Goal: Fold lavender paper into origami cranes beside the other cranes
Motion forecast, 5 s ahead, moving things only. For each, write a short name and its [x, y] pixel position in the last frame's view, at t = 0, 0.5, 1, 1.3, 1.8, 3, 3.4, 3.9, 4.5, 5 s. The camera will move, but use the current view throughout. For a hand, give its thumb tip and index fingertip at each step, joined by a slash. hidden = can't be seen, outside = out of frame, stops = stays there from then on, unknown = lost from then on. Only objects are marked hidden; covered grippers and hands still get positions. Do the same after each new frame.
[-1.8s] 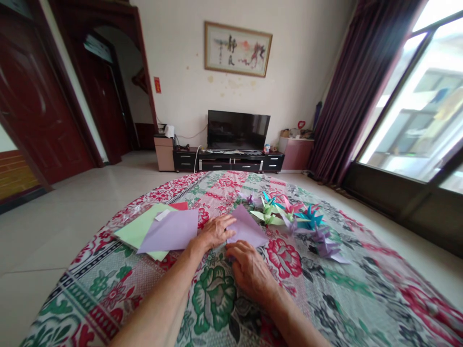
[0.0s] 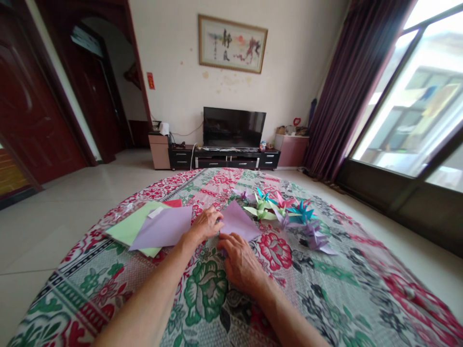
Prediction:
creased lavender origami paper: [238, 223] [236, 227] [227, 228] [228, 231] [236, 248] [241, 244] [237, 244] [239, 241] [247, 243] [247, 242]
left hand: [222, 223]/[223, 220] [225, 231]/[224, 220] [216, 228]/[223, 222] [213, 231]/[225, 227] [218, 242]/[233, 240] [205, 241]/[217, 245] [208, 251]/[214, 251] [212, 244]/[215, 248] [215, 249]/[219, 249] [221, 243]/[222, 248]
right hand: [230, 260]/[218, 250] [254, 236]/[253, 225] [249, 231]/[245, 219] [248, 244]/[244, 224] [266, 264]/[241, 239] [251, 260]/[251, 267] [251, 258]/[249, 261] [253, 248]/[255, 257] [259, 256]/[255, 252] [260, 247]/[261, 257]

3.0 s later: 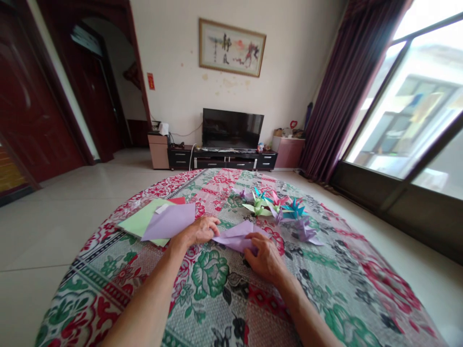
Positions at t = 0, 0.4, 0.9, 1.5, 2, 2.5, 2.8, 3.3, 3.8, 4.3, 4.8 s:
creased lavender origami paper: [240, 236] [237, 236] [239, 234] [245, 235] [245, 234] [246, 235] [246, 235] [247, 235] [253, 235] stops
left hand: [208, 234]/[218, 238] [211, 242]/[216, 242] [214, 237]/[217, 240] [217, 241]/[220, 241] [222, 236]/[223, 240] [221, 236]/[221, 241] [221, 236]/[221, 239] [227, 238]/[238, 235] [249, 242]/[256, 239] stops
right hand: [249, 249]/[249, 256] [249, 248]/[247, 250] [250, 239]/[252, 247] [256, 246]/[253, 243] [257, 239]/[258, 247] [255, 239]/[256, 242] [258, 239]/[258, 238] [260, 240]/[256, 231] [259, 240]/[258, 236] [262, 239]/[260, 240] [263, 238]/[260, 240]

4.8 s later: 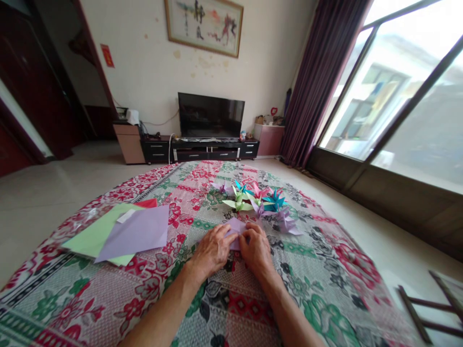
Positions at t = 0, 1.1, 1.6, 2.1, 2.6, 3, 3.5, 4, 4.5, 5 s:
creased lavender origami paper: [235, 231] [234, 231] [224, 235] stops
left hand: [230, 243]/[239, 237] [228, 242]/[237, 236] [193, 237]/[202, 240] [198, 239]/[200, 243] [198, 239]/[197, 245] [196, 240]/[194, 246] [192, 241]/[194, 243] [190, 232]/[193, 232] [240, 259]/[231, 231] [225, 265]/[220, 233]

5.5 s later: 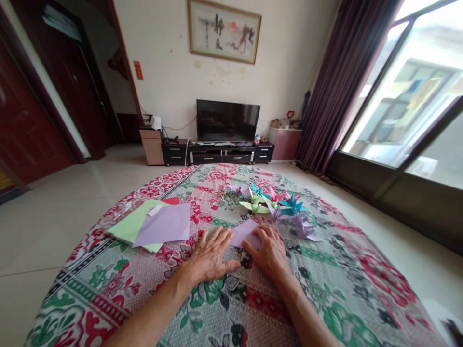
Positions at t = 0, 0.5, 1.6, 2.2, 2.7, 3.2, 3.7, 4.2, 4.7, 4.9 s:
creased lavender origami paper: [245, 234] [247, 235] [250, 240] [233, 240] [230, 244] [221, 233] [220, 225] [230, 236] [231, 236] [236, 228]
left hand: [239, 263]/[234, 233] [239, 263]/[235, 233] [240, 236]/[238, 237] [228, 219]/[221, 211] [225, 222]/[226, 215] [206, 222]/[207, 215] [204, 220]/[200, 208] [206, 236]/[207, 242] [213, 230]/[220, 229] [211, 245]/[225, 238]
right hand: [248, 241]/[253, 233] [256, 246]/[258, 231] unknown

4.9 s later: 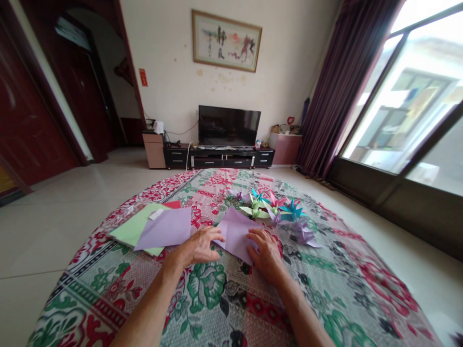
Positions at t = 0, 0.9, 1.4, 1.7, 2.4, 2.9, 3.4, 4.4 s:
left hand: [211, 249]/[225, 243] [223, 240]/[227, 240] [226, 234]/[228, 228] [229, 234]/[228, 237] [233, 239]/[232, 237] [231, 237]/[230, 235] [228, 231]/[228, 230] [237, 243]/[230, 233]
right hand: [250, 247]/[245, 238] [241, 248]/[237, 251] [243, 247]/[243, 252] [244, 242]/[243, 250] [243, 248]/[240, 251] [252, 261]/[252, 263] [249, 257]/[245, 257] [261, 260]/[246, 257]

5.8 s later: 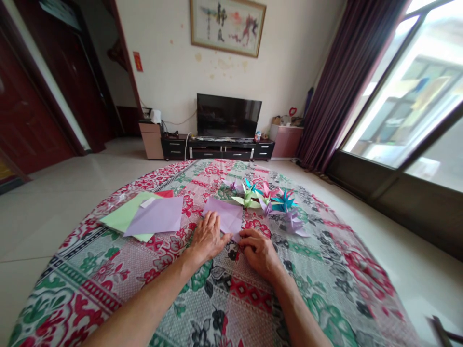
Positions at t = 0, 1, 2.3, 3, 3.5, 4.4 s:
creased lavender origami paper: [225, 217] [224, 216] [225, 214] [222, 214] [220, 222] [225, 230]
left hand: [229, 234]/[220, 216] [223, 228]/[220, 218] [211, 219]/[212, 203] [199, 213]/[206, 203] [212, 225]/[215, 223] [215, 225]/[225, 223]
right hand: [249, 248]/[236, 247] [241, 251]/[228, 247] [228, 239]/[222, 236] [228, 239]/[222, 237] [213, 251]/[201, 249] [244, 247]/[232, 246]

